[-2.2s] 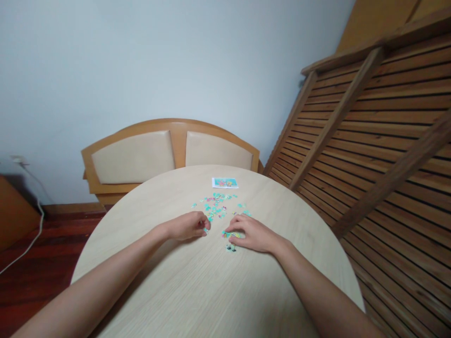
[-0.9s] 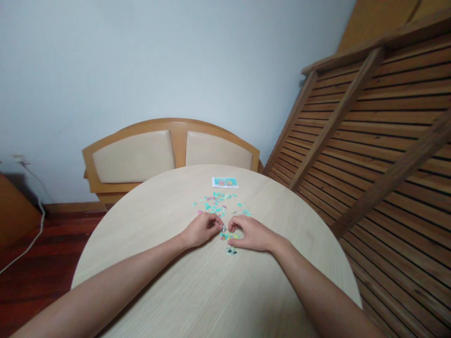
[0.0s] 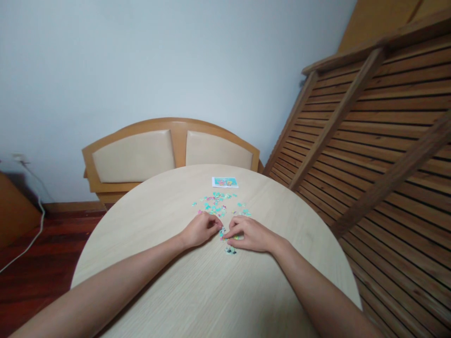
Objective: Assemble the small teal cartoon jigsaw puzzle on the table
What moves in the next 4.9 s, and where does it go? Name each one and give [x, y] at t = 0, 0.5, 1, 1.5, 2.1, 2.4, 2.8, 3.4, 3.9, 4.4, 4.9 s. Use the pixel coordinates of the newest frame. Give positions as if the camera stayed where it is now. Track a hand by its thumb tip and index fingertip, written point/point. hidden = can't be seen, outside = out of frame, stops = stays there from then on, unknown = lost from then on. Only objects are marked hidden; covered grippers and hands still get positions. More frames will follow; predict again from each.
teal puzzle piece: [195, 204] [195, 204] [195, 204] [194, 204] [193, 204] [195, 207] [197, 213] [222, 223] [228, 223] [229, 225] [225, 226]
left hand: [221, 227]/[222, 232] [221, 227]/[223, 232] [219, 228]/[221, 232] [202, 209]/[204, 210] [191, 206]/[195, 207] [192, 209]/[194, 210] [194, 213]/[196, 212] [223, 224]/[219, 218] [220, 229]/[221, 225] [218, 238]/[223, 238] [216, 239]/[223, 239]
right hand: [229, 243]/[222, 239] [228, 243]/[222, 240] [229, 243]/[222, 239] [230, 239]/[223, 234] [249, 218]/[245, 213] [248, 218]/[244, 215] [247, 219]/[244, 215] [228, 224]/[223, 218] [232, 221]/[223, 217] [233, 225]/[224, 224] [228, 226]/[221, 222]

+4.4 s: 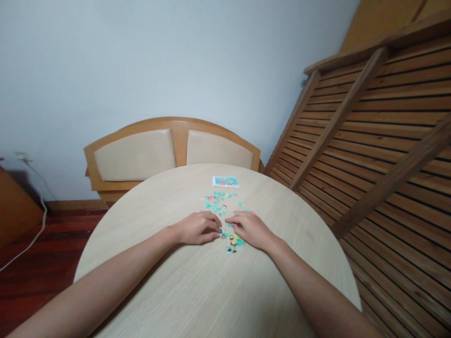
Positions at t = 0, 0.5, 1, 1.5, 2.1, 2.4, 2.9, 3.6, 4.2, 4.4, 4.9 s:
right hand: [233, 224]/[224, 224] [228, 226]/[222, 222] [230, 228]/[220, 225] [229, 232]/[223, 228] [229, 228]/[224, 228] [252, 214]/[249, 214] [249, 218]/[248, 216] [236, 216]/[237, 214] [235, 224]/[233, 220] [235, 225]/[233, 221] [234, 220]/[233, 223]

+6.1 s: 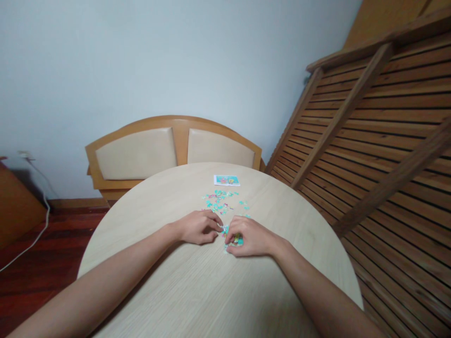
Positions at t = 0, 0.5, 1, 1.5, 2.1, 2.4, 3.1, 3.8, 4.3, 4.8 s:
turquoise puzzle piece: [247, 212] [247, 212] [247, 212] [247, 212] [247, 212] [247, 212] [249, 224] [235, 219] [226, 222] [224, 222]
left hand: [215, 236]/[223, 236] [215, 237]/[224, 236] [215, 236]/[223, 237] [215, 236]/[223, 236] [216, 237]/[224, 236] [215, 237]/[224, 236] [215, 237]/[224, 236] [217, 233]/[224, 232] [225, 220]/[224, 222] [221, 219]/[221, 222]
right hand: [230, 249]/[227, 246] [226, 255]/[226, 244] [227, 249]/[226, 243] [228, 248]/[226, 245] [253, 217]/[251, 216] [249, 220]/[246, 218] [251, 227]/[248, 223] [234, 217]/[235, 217] [226, 222]/[227, 222] [230, 227]/[227, 222]

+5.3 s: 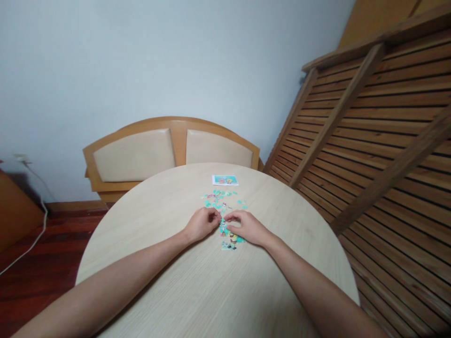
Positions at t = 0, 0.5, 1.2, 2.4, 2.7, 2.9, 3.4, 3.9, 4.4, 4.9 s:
left hand: [219, 220]/[220, 223] [221, 218]/[222, 219] [222, 227]/[223, 222] [223, 227]/[224, 224] [223, 227]/[225, 225] [224, 228]/[224, 225] [212, 216]/[216, 214] [206, 210]/[209, 209] [208, 212]/[212, 212] [212, 216]/[217, 216]
right hand: [228, 227]/[222, 221] [228, 219]/[223, 217] [228, 220]/[224, 219] [227, 222]/[226, 222] [227, 221]/[227, 221] [228, 222]/[227, 222] [240, 213]/[236, 210] [242, 213]/[236, 210] [226, 221]/[219, 216] [230, 220]/[223, 217]

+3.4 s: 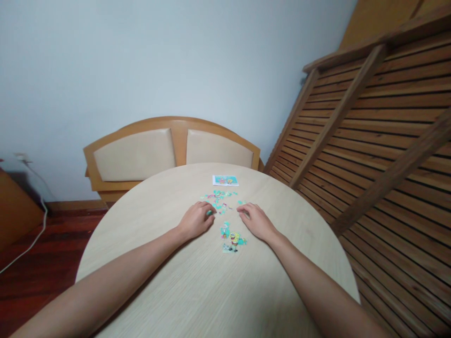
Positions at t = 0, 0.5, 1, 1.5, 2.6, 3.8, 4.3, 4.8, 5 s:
left hand: [213, 217]/[216, 214] [206, 210]/[209, 209] [209, 212]/[212, 212] [212, 216]/[217, 216] [215, 221]/[218, 216] [211, 221]/[219, 218] [216, 226]/[211, 220] [212, 227]/[213, 224] [213, 231]/[214, 229]
right hand: [241, 213]/[237, 211] [243, 213]/[236, 211] [227, 221]/[219, 216] [230, 220]/[224, 217] [229, 223]/[223, 218] [229, 223]/[223, 219] [229, 223]/[223, 218] [225, 226]/[219, 221] [224, 227]/[219, 222]

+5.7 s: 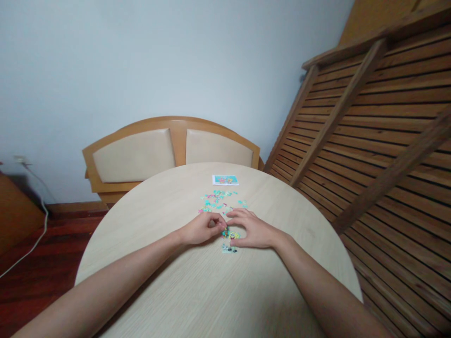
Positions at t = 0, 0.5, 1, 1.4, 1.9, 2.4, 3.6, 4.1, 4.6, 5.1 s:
teal and pink puzzle piece: [225, 232] [229, 238] [228, 239] stops
left hand: [227, 228]/[226, 232] [231, 237]/[232, 242] [229, 237]/[229, 242] [228, 235]/[229, 240] [215, 219]/[219, 215] [220, 222]/[222, 207] [216, 218]/[220, 216] [215, 224]/[219, 220] [213, 225]/[216, 223] [214, 225]/[217, 224]

